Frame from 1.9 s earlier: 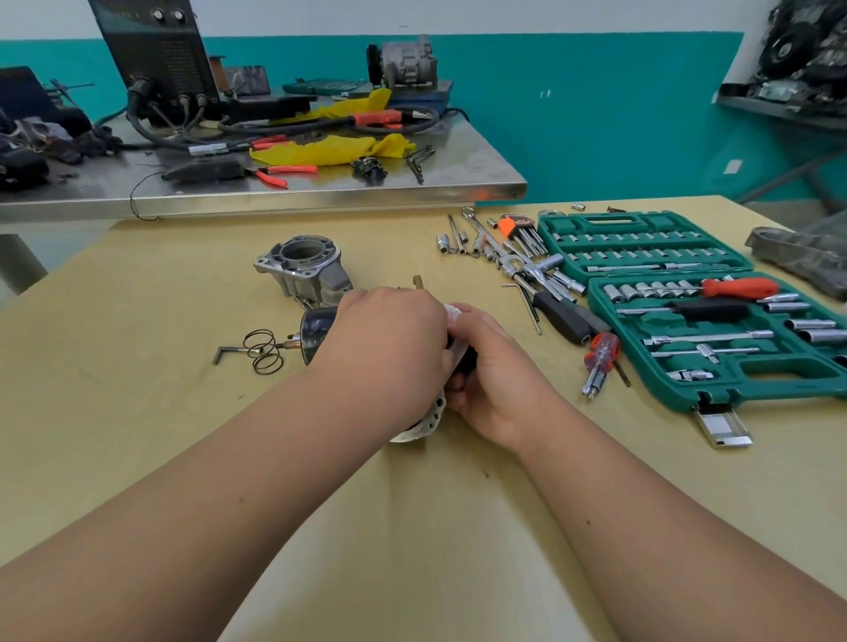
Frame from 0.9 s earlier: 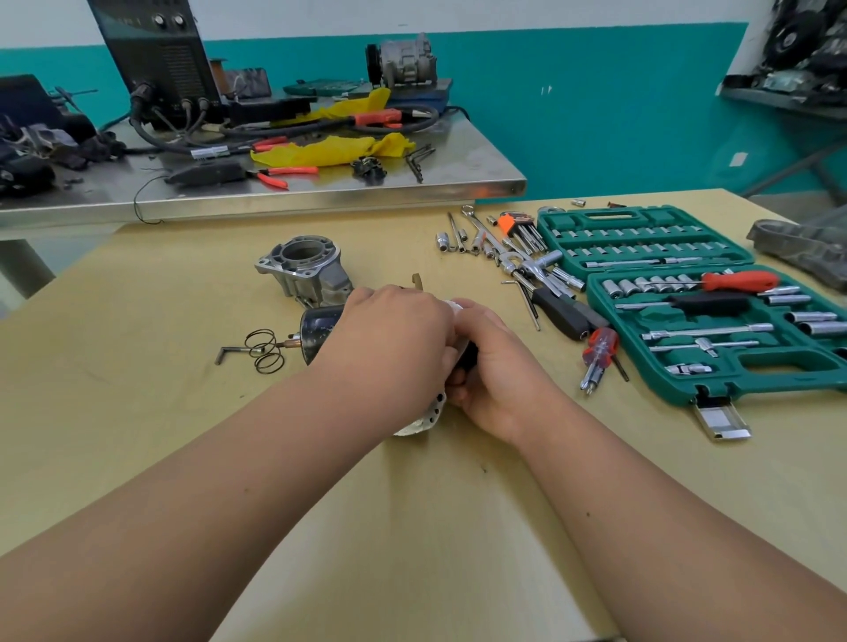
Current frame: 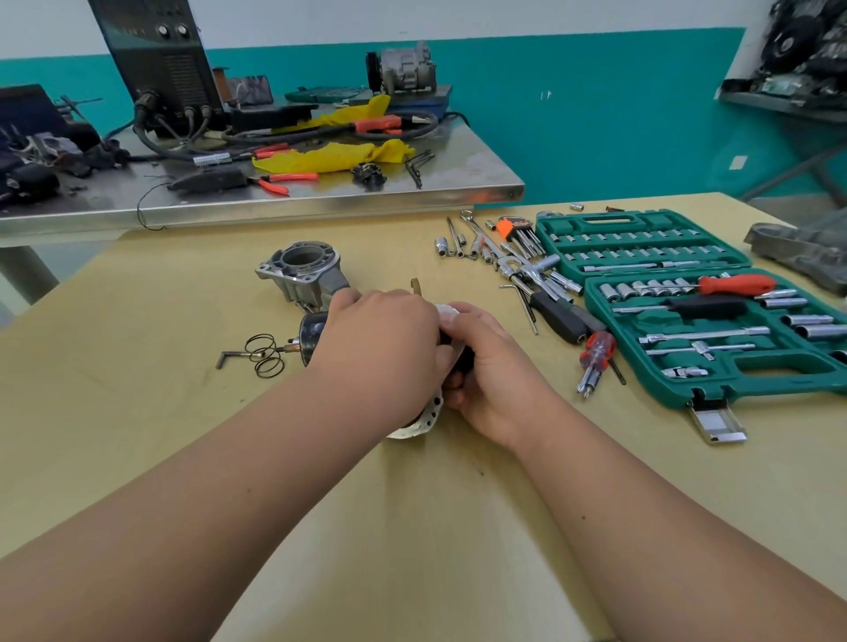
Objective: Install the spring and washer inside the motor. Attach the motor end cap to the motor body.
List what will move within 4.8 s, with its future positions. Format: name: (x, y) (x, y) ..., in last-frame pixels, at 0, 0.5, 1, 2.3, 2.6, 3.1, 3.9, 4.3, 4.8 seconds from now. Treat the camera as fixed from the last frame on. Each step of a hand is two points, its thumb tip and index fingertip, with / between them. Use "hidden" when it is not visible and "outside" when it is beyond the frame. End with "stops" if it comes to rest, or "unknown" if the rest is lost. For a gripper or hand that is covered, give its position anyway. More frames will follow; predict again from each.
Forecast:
starter drive assembly with black solenoid, plate and pinion shaft: (429, 393) (430, 393) (424, 396) (381, 395) (367, 401) (370, 389) (372, 369) (363, 366) (356, 383)
left hand: (444, 328)/(423, 348) (441, 331)/(431, 345) (437, 328)/(428, 347) (395, 342)/(376, 272) (372, 335)/(365, 293) (356, 331)/(345, 296) (371, 335)/(344, 292) (383, 351)/(341, 285) (323, 356)/(311, 324)
right hand: (432, 322)/(438, 311) (433, 326)/(442, 317) (433, 319)/(442, 319) (360, 316)/(347, 289) (331, 301)/(310, 292) (371, 367)/(389, 364) (383, 341)/(399, 358) (386, 363)/(391, 372) (384, 373)/(378, 373)

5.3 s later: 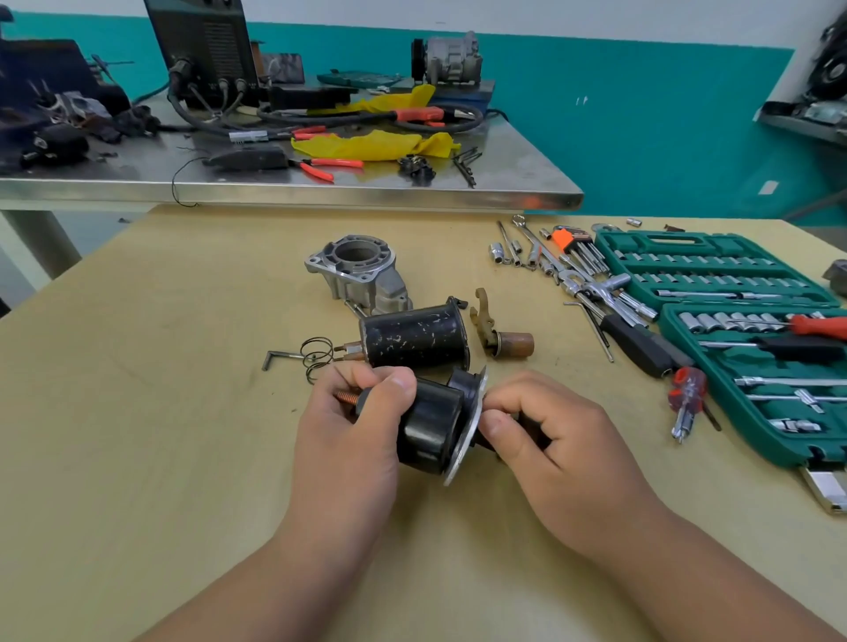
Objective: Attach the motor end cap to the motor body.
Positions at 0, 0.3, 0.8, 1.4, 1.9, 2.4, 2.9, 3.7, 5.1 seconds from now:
starter drive assembly with black solenoid, plate and pinion shaft: (443, 424) (444, 421) (443, 418) (439, 418) (439, 418) (438, 422) (438, 422) (456, 437) (443, 428)
left hand: (406, 380)/(391, 392) (403, 375)/(391, 388) (402, 370)/(394, 383) (403, 368)/(392, 382) (402, 367)/(391, 380) (406, 370)/(392, 381) (398, 364)/(388, 383) (422, 396)/(420, 395) (417, 390)/(423, 383)
right hand: (482, 415)/(474, 428) (475, 417)/(479, 420) (478, 408)/(474, 403) (470, 413)/(466, 385) (474, 424)/(456, 396) (467, 423)/(442, 392) (467, 422)/(446, 400) (495, 446)/(490, 455) (474, 426)/(484, 441)

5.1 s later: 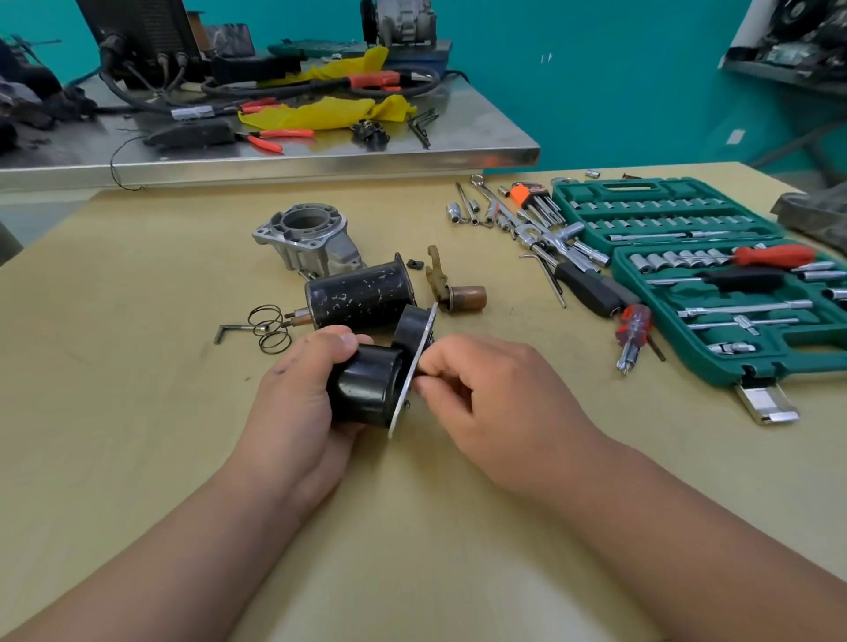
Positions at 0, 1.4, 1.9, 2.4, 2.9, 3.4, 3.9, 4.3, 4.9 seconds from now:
left hand: (359, 343)/(365, 335) (370, 361)/(367, 352) (365, 352)/(368, 349) (370, 353)/(368, 347) (354, 366)/(357, 347) (353, 378)/(359, 343) (338, 369)/(349, 349) (347, 360)/(363, 356) (355, 367)/(366, 356)
right hand: (417, 372)/(427, 385) (428, 390)/(427, 409) (434, 388)/(429, 406) (429, 384)/(423, 404) (430, 391)/(426, 369) (430, 388)/(412, 362) (432, 377)/(426, 379) stops

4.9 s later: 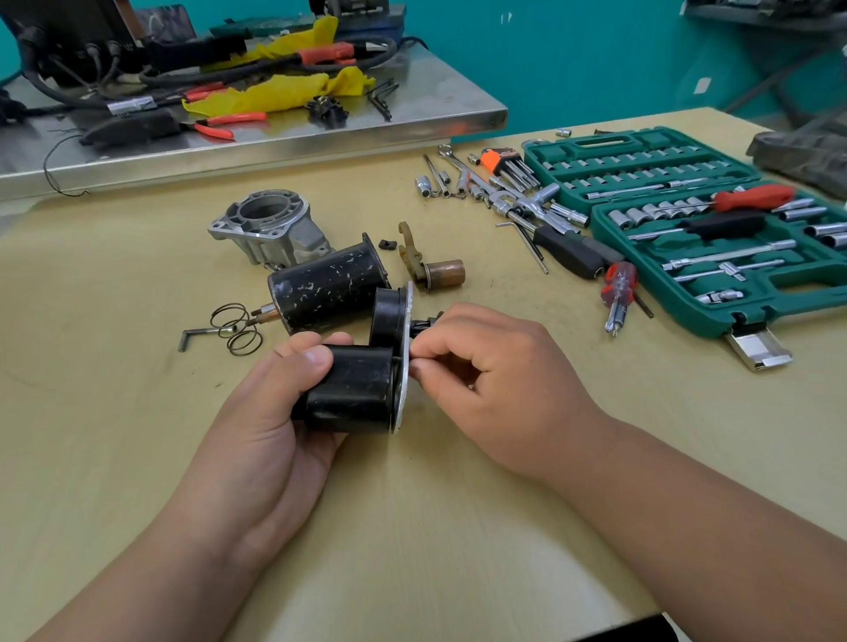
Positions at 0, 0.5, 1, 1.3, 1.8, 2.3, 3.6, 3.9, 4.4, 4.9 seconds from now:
starter drive assembly with black solenoid, plate and pinion shaft: (373, 375) (372, 367) (382, 366) (390, 363) (392, 359) (397, 364) (376, 356) (379, 356) stops
left hand: (326, 360)/(336, 346) (329, 335)/(345, 327) (355, 356)/(351, 334) (354, 342)/(358, 331) (362, 346)/(366, 335) (365, 355)/(359, 323) (412, 426)/(366, 361) (406, 421)/(369, 364) (408, 408)/(373, 356) (408, 396)/(366, 348)
right hand: (416, 356)/(411, 364) (419, 346)/(416, 354) (416, 357)/(411, 367) (420, 361)/(413, 354) (418, 353)/(404, 348) (425, 348)/(414, 356) (387, 375)/(388, 391) (385, 375)/(388, 393) (392, 359)/(399, 383) (394, 357)/(401, 381)

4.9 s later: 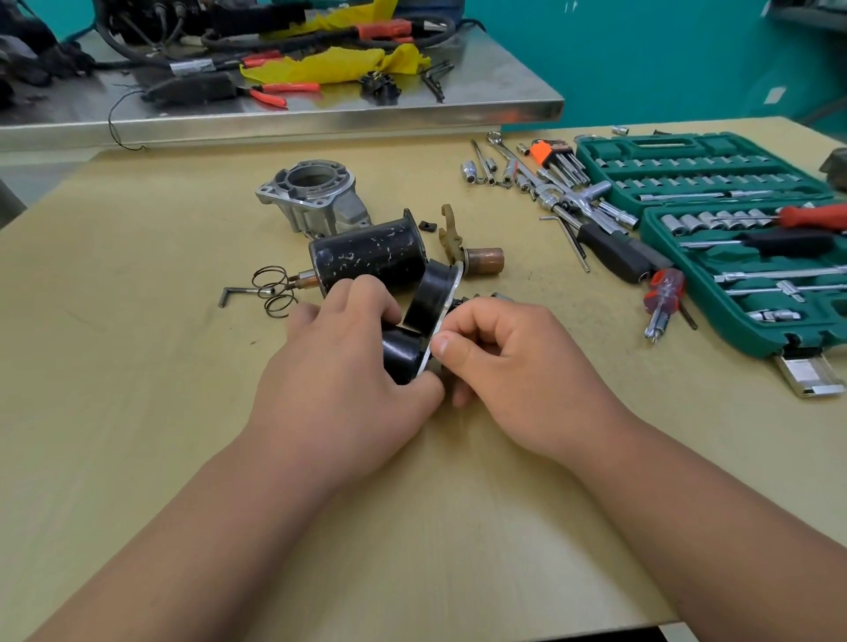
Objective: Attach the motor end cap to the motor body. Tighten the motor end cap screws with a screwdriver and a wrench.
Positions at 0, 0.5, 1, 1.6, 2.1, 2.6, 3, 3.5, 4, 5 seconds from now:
starter drive assembly with black solenoid, plate and pinion shaft: (418, 331) (419, 323) (420, 320) (425, 327) (420, 316) (428, 274) (451, 267) (512, 255) (512, 253) (506, 257)
scratched black cylindrical motor body: (368, 257) (368, 257) (368, 257) (368, 257) (368, 257) (361, 235) (370, 233) (370, 244) stops
red-handled screwdriver: (811, 217) (811, 217) (811, 217) (811, 217) (811, 217) (811, 217) outside (778, 190) (752, 170) (713, 138)
left hand: (438, 374)/(402, 322) (446, 358)/(404, 314) (436, 361)/(407, 319) (443, 375)/(413, 321) (431, 361)/(403, 319) (436, 306)/(409, 271) (455, 301)/(431, 264) (511, 293)/(499, 261) (511, 298)/(496, 264) (515, 310)/(500, 262)
right hand: (427, 335)/(433, 358) (428, 334)/(432, 357) (423, 330)/(432, 351) (427, 353)/(434, 368) (463, 308)/(468, 343) (673, 202)/(678, 235) (711, 188)/(740, 177) (792, 208)/(759, 212) (745, 147)/(707, 144) (790, 141)/(752, 127)

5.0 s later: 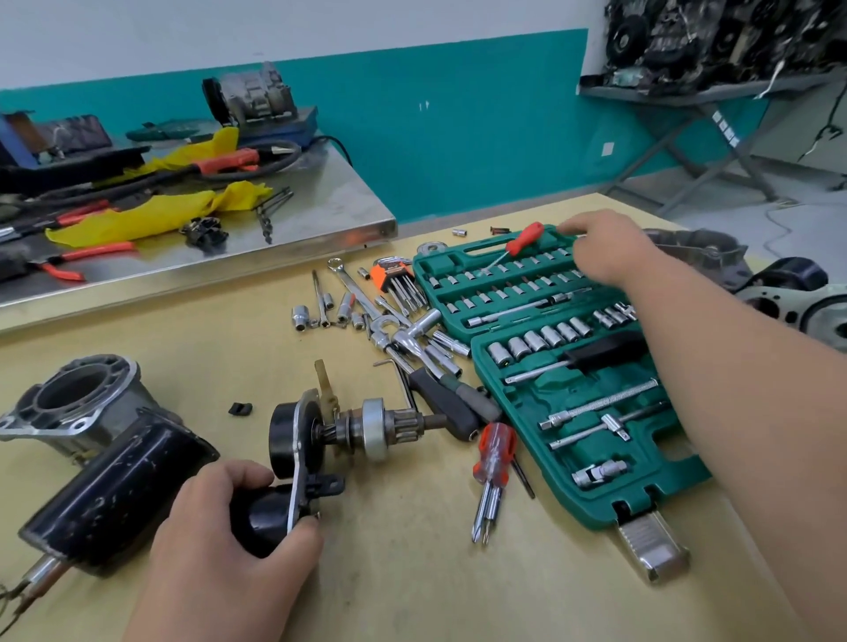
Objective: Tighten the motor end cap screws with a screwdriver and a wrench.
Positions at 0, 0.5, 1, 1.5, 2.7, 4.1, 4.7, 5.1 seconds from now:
starter drive assembly with black solenoid, plate and pinion shaft: (302, 466) (304, 462) (302, 462) (303, 460) (279, 497) (282, 490) (272, 491) (263, 497)
small chrome socket: hidden hidden hidden hidden (350, 514) (324, 526) hidden hidden
left hand: (329, 527)/(286, 485) (331, 530)/(288, 486) (328, 537)/(287, 490) (327, 524)/(286, 482) (291, 554)/(262, 507) (302, 537)/(261, 495) (290, 539)/(260, 501) (283, 547)/(248, 511)
right hand: (589, 240)/(558, 228) (589, 217)/(578, 228) (613, 217)/(595, 231) (577, 251)/(585, 257) (338, 519)/(333, 513) (322, 525)/(309, 542) (293, 504)/(330, 547) (254, 527)/(311, 575)

